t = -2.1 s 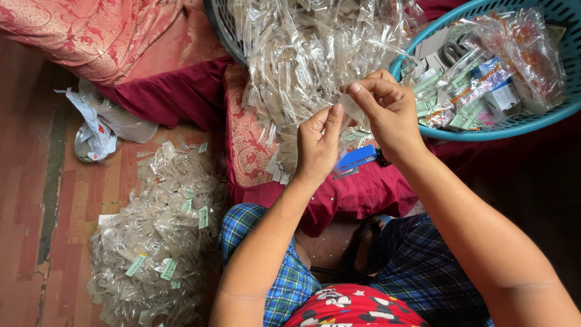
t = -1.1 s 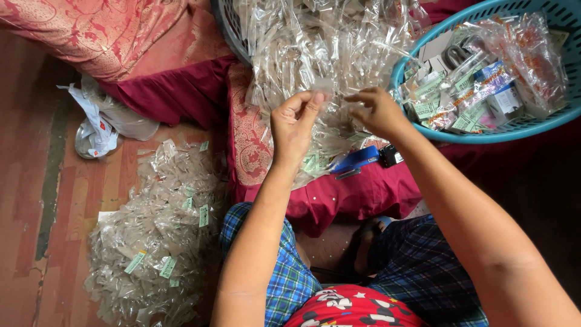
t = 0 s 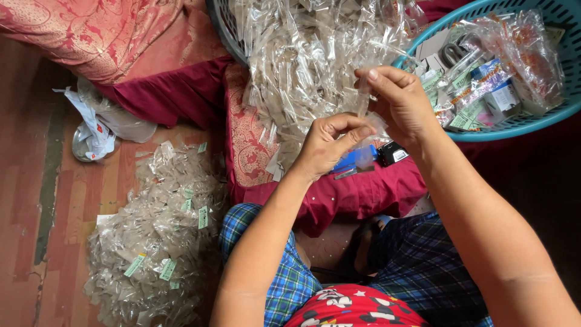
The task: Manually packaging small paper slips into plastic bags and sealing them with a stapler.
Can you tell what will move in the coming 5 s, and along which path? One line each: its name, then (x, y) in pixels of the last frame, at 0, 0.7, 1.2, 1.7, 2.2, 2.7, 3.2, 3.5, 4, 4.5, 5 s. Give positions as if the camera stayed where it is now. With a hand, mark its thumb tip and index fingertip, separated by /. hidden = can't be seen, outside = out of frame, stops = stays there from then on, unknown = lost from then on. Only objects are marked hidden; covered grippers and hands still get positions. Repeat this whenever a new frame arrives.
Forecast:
bunch of clear plastic sachets: (368, 141) (336, 124) (341, 126) (329, 118) (316, 114) (319, 116) (349, 125) (336, 116) (344, 128) (331, 117) (319, 114)
left hand: (373, 127)/(376, 124) (339, 98)/(342, 99) (342, 103)/(352, 107) (329, 102)/(334, 99) (316, 97)/(323, 99) (321, 98)/(323, 105) (353, 114)/(353, 114) (330, 98)/(336, 97) (344, 100)/(351, 100) (325, 98)/(332, 101) (313, 91)/(320, 98)
right hand: (367, 75)/(361, 76) (335, 98)/(347, 76) (345, 91)/(347, 89) (364, 68)/(363, 58) (372, 96)/(367, 96) (340, 110)/(332, 121) (351, 87)/(350, 79) (341, 99)/(347, 74) (344, 92)/(347, 93) (384, 57)/(382, 52) (360, 76)/(354, 60)

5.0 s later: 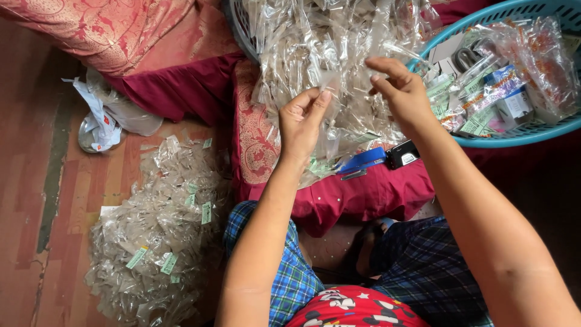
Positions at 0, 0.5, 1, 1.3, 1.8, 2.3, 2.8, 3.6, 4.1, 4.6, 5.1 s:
bunch of clear plastic sachets: (330, 114) (350, 124) (340, 117) (348, 123) (354, 124) (354, 114) (446, 120) (352, 119) (356, 125) (354, 129) (317, 103)
white paper header card: hidden hidden hidden hidden hidden hidden hidden (349, 79) (360, 86) (360, 83) (310, 69)
left hand: (326, 90)/(333, 98) (356, 109)/(357, 111) (337, 94)/(344, 96) (352, 97)/(354, 96) (350, 97)/(364, 107) (375, 125)/(360, 137) (362, 129)/(364, 127) (332, 98)/(334, 94) (347, 102)/(351, 97) (347, 104)/(340, 120) (302, 89)/(302, 108)
right hand: (372, 78)/(367, 61) (364, 82)/(366, 68) (358, 88)/(358, 80) (346, 99)/(353, 92) (353, 90)/(356, 92) (350, 96)/(350, 91) (501, 33)/(480, 36) (348, 95)/(388, 46) (347, 103)/(360, 88) (361, 103)/(363, 85) (361, 167)/(355, 157)

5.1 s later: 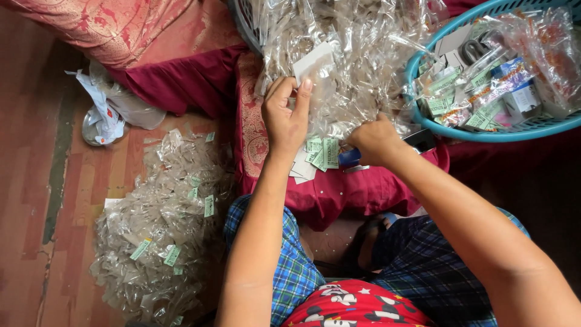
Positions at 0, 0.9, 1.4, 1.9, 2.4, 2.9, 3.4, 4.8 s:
bunch of clear plastic sachets: (320, 95) (386, 127) (393, 127) (391, 126) (345, 105) (305, 106) (304, 114) (326, 131)
white paper header card: (313, 60) hidden hidden hidden (341, 65) (299, 68) (303, 80) (338, 105)
blue stapler: (354, 157) (422, 70) (423, 74) (422, 78) (416, 90) (354, 160) stops
black hole punch: (419, 142) (419, 142) (419, 142) (419, 142) (419, 142) (419, 142) (387, 156) (403, 133)
left hand: (305, 81)/(305, 100) (379, 113)/(374, 121) (396, 120)/(385, 127) (396, 126)/(381, 126) (325, 81)/(330, 90) (288, 76)/(294, 94) (287, 79)/(291, 96) (318, 90)/(324, 92)
right hand: (363, 162)/(358, 152) (427, 51)/(413, 45) (447, 38)/(430, 80) (458, 41)/(416, 72) (403, 87)/(423, 63) (361, 147)/(370, 129) (401, 150)/(401, 140) (408, 128)/(407, 107)

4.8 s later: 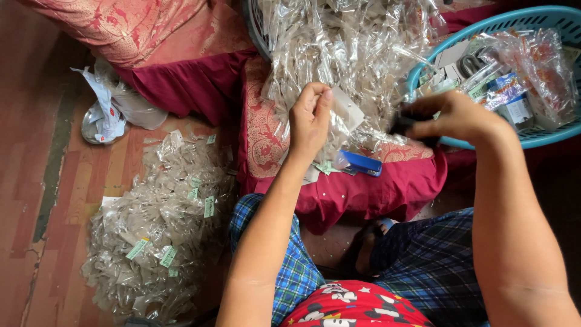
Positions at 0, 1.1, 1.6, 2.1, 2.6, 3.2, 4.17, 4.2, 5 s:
black hole punch: (415, 127) (407, 146) stops
bunch of clear plastic sachets: hidden (330, 122) (331, 92) (349, 115) (326, 109) (358, 128) (361, 132) (361, 133) (327, 108)
left hand: (326, 91)/(331, 94) (328, 128)/(332, 116) (344, 98)/(346, 98) (347, 101)/(349, 89) (327, 82)/(328, 81) (368, 111)/(357, 87) (378, 110)/(374, 114) (378, 111)/(374, 114) (326, 85)/(333, 90)
right hand: (410, 133)/(408, 113) (360, 136)/(356, 135) (398, 74)/(397, 66) (378, 88)/(382, 82) (340, 138)/(342, 139) (355, 108)/(357, 106) (366, 96)/(371, 97) (366, 96)/(371, 97) (376, 101)/(373, 91)

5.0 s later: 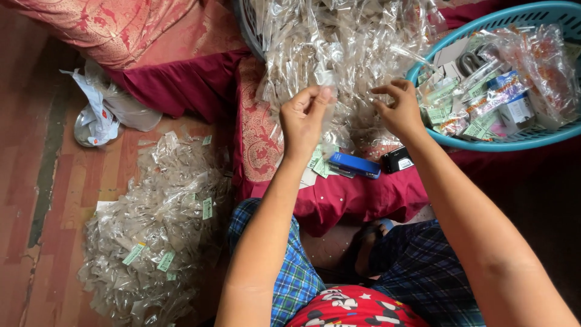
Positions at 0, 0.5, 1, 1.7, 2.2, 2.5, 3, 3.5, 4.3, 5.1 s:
bunch of clear plastic sachets: (328, 111) (341, 112) (373, 119) (359, 128) (366, 120) (347, 108) (345, 114) (375, 127) (369, 125) (367, 123)
left hand: (326, 87)/(334, 92) (348, 92)/(354, 94) (376, 115)/(378, 115) (361, 99)/(367, 99) (373, 99)/(376, 103) (346, 85)/(354, 91) (347, 96)/(351, 102) (383, 121)/(384, 121) (374, 113)/(376, 115) (376, 101)/(380, 103)
right hand: (377, 101)/(374, 90) (361, 108)/(353, 100) (370, 85)/(372, 81) (359, 93)/(361, 90) (365, 87)/(369, 85) (402, 96)/(399, 86) (385, 86)/(378, 76) (378, 88)/(376, 90) (412, 66)/(408, 66) (363, 88)/(365, 90)

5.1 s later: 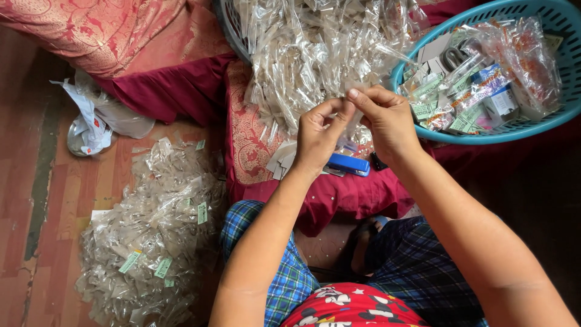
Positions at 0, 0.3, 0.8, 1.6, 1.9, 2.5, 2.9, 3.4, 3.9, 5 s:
bunch of clear plastic sachets: (350, 125) (342, 111) (331, 118) (364, 122) (376, 131) (349, 122) (348, 123) (351, 123) (384, 134) (402, 105)
left hand: (356, 103)/(360, 105) (339, 103)/(344, 102) (330, 101)/(336, 105) (360, 118)/(363, 112) (374, 130)/(377, 129) (348, 110)/(351, 107) (344, 99)/(349, 101) (349, 102)/(357, 103) (340, 97)/(357, 93) (309, 158)/(313, 155)
right hand: (344, 91)/(346, 93) (399, 54)/(404, 52) (419, 108)/(403, 104) (394, 62)/(372, 66) (404, 57)/(386, 52) (384, 75)/(384, 69) (344, 101)/(347, 92) (349, 89)/(348, 94) (395, 100)/(391, 117) (405, 65)/(404, 63)

